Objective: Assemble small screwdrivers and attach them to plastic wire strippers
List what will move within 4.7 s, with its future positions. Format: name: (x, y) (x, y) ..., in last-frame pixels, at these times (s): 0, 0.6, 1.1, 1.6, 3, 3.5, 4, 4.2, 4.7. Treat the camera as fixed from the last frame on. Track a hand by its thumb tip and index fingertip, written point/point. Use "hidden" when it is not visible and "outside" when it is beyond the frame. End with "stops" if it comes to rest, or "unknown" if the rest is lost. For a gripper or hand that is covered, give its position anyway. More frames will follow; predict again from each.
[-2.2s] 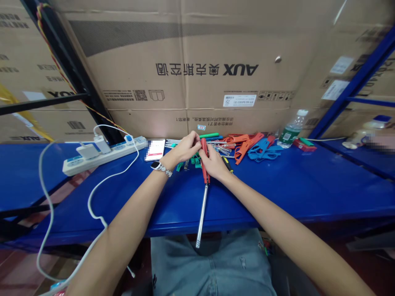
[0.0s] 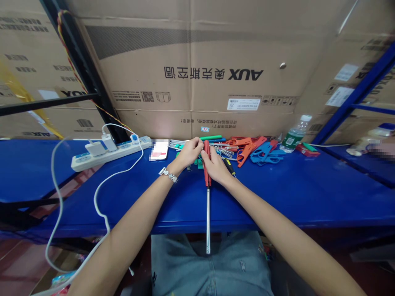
red plastic lighter casing half: (207, 164) (207, 165) (213, 159) (219, 153) (214, 164) (213, 166) (212, 177) stops
metal lighter tube: (208, 220) (210, 221) (202, 206) (195, 192) hidden hidden hidden hidden hidden
left hand: (203, 142)/(201, 148) (202, 141)/(199, 148) (197, 157)/(195, 159) (218, 166)/(217, 155) (202, 141)/(200, 147) (201, 148)/(199, 154) (201, 161)/(200, 160) (196, 157)/(197, 157) (185, 152)/(189, 152)

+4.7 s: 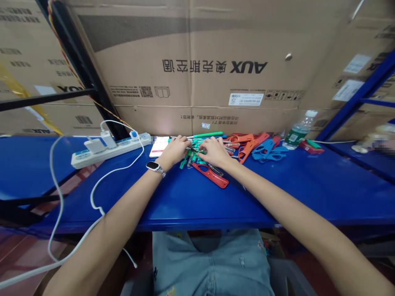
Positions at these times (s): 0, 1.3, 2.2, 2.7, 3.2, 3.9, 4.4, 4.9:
left hand: (186, 149)/(190, 149) (198, 151)/(200, 151) (198, 147)/(201, 146) (199, 135)/(203, 134) (195, 137)/(201, 135) (178, 155)/(184, 150) (183, 154)/(186, 152) (184, 152)/(187, 148)
right hand: (197, 153)/(200, 154) (200, 152)/(202, 154) (204, 153)/(203, 147) (212, 137)/(210, 140) (215, 139)/(211, 137) (202, 155)/(200, 155) (189, 155)/(198, 154) (204, 151)/(205, 151)

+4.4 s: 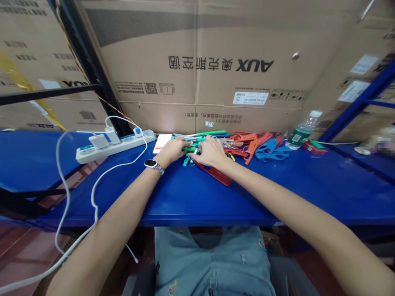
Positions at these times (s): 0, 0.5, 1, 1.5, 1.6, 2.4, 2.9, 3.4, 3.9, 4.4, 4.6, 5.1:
red plastic lighter casing half: (216, 174) (216, 174) (216, 174) (216, 174) (216, 174) (216, 174) (216, 174) (233, 170) (240, 128) hidden hidden hidden
green long-neck lighter: (190, 150) (195, 148) (195, 146) (194, 142) (195, 142) (189, 134) (198, 150) (201, 163) (211, 172) (213, 173) (212, 172) (208, 152)
left hand: (186, 151)/(189, 150) (187, 149)/(190, 145) (186, 146)/(188, 143) (187, 142)/(186, 137) (187, 142)/(186, 138) (174, 127)/(175, 126) (202, 157)/(190, 157) (209, 165)/(197, 168) (218, 170)/(209, 170) (216, 167)/(206, 170) (213, 164)/(203, 169) (214, 159)/(207, 158)
right hand: (193, 152)/(201, 151) (207, 149)/(208, 149) (212, 144)/(209, 140) (215, 152)/(212, 148) (217, 148)/(213, 146) (207, 148)/(210, 153) (219, 156)/(217, 149) (227, 158)/(229, 161) (241, 131)/(237, 129) (227, 157)/(228, 156) (221, 175)/(225, 172) (225, 152)/(226, 144)

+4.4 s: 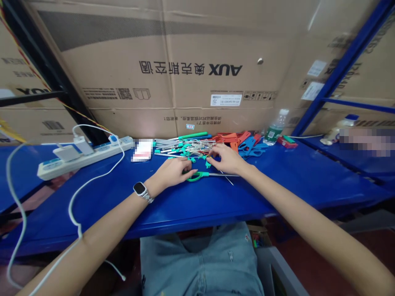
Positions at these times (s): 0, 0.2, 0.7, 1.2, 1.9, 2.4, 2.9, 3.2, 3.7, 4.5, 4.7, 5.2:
green long-neck lighter: (194, 176) (193, 176) (185, 156) (176, 156) (181, 175) (186, 175) (191, 173) (194, 171) (184, 176) stops
black and yellow screwdriver: (219, 170) (219, 170) (219, 170) (219, 170) (219, 170) (219, 170) (214, 164) (211, 161) (197, 142) (198, 145) (200, 145) (195, 146)
left hand: (196, 170)/(187, 174) (193, 167)/(185, 173) (192, 162)/(185, 162) (173, 142)/(178, 150) (174, 173)/(158, 192) (184, 192)/(173, 197) (194, 180)/(188, 181) (206, 175)/(202, 168) (199, 178)/(191, 175) (199, 178)/(188, 175) stops
right hand: (208, 159)/(209, 158) (202, 177)/(207, 174) (202, 154)/(202, 146) (179, 172)/(183, 168) (188, 178)/(191, 174) (193, 180)/(192, 171) (201, 163)/(199, 161) (210, 165)/(213, 162) (193, 143)/(198, 141) (192, 151)/(197, 143) (191, 151)/(198, 146) (188, 156)/(198, 156)

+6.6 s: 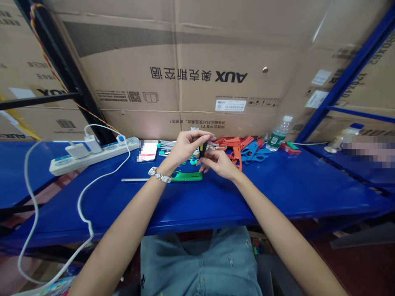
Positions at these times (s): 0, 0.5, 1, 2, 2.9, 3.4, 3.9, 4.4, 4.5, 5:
left hand: (212, 136)/(214, 138) (206, 140)/(209, 136) (206, 137)/(206, 137) (206, 136)/(205, 139) (209, 140)/(204, 137) (209, 138)/(204, 137) (209, 139)/(206, 137) (206, 138)/(207, 138) stops

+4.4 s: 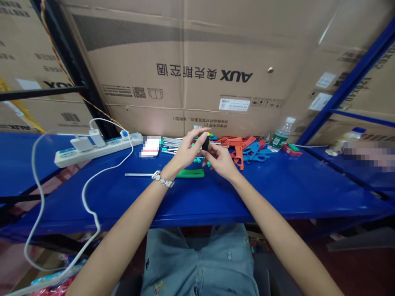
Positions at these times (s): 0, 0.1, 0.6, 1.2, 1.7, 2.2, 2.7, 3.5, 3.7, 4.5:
green long-neck lighter: (185, 173) (185, 173) (185, 173) (185, 173) (185, 173) (185, 173) (187, 172) (191, 174) (191, 174) (195, 172)
black and yellow screwdriver: (206, 144) (207, 144) (207, 145) (205, 142) (204, 142) (205, 142) (214, 138) (220, 165) (216, 167) (216, 167)
left hand: (210, 136)/(211, 135) (211, 137)/(211, 138) (213, 138)/(210, 138) (214, 139)/(202, 139) (211, 136)/(203, 135) (203, 130)/(198, 132) (200, 165)/(199, 166) (203, 168)/(201, 171) (203, 168)/(201, 171) (207, 166)/(202, 168)
right hand: (198, 151)/(204, 155) (198, 152)/(202, 153) (196, 153)/(203, 154) (195, 153)/(205, 153) (196, 153)/(205, 155) (198, 152)/(203, 155) (206, 146)/(206, 149) (215, 166)/(221, 169) (206, 167)/(211, 161) (198, 175)/(202, 170)

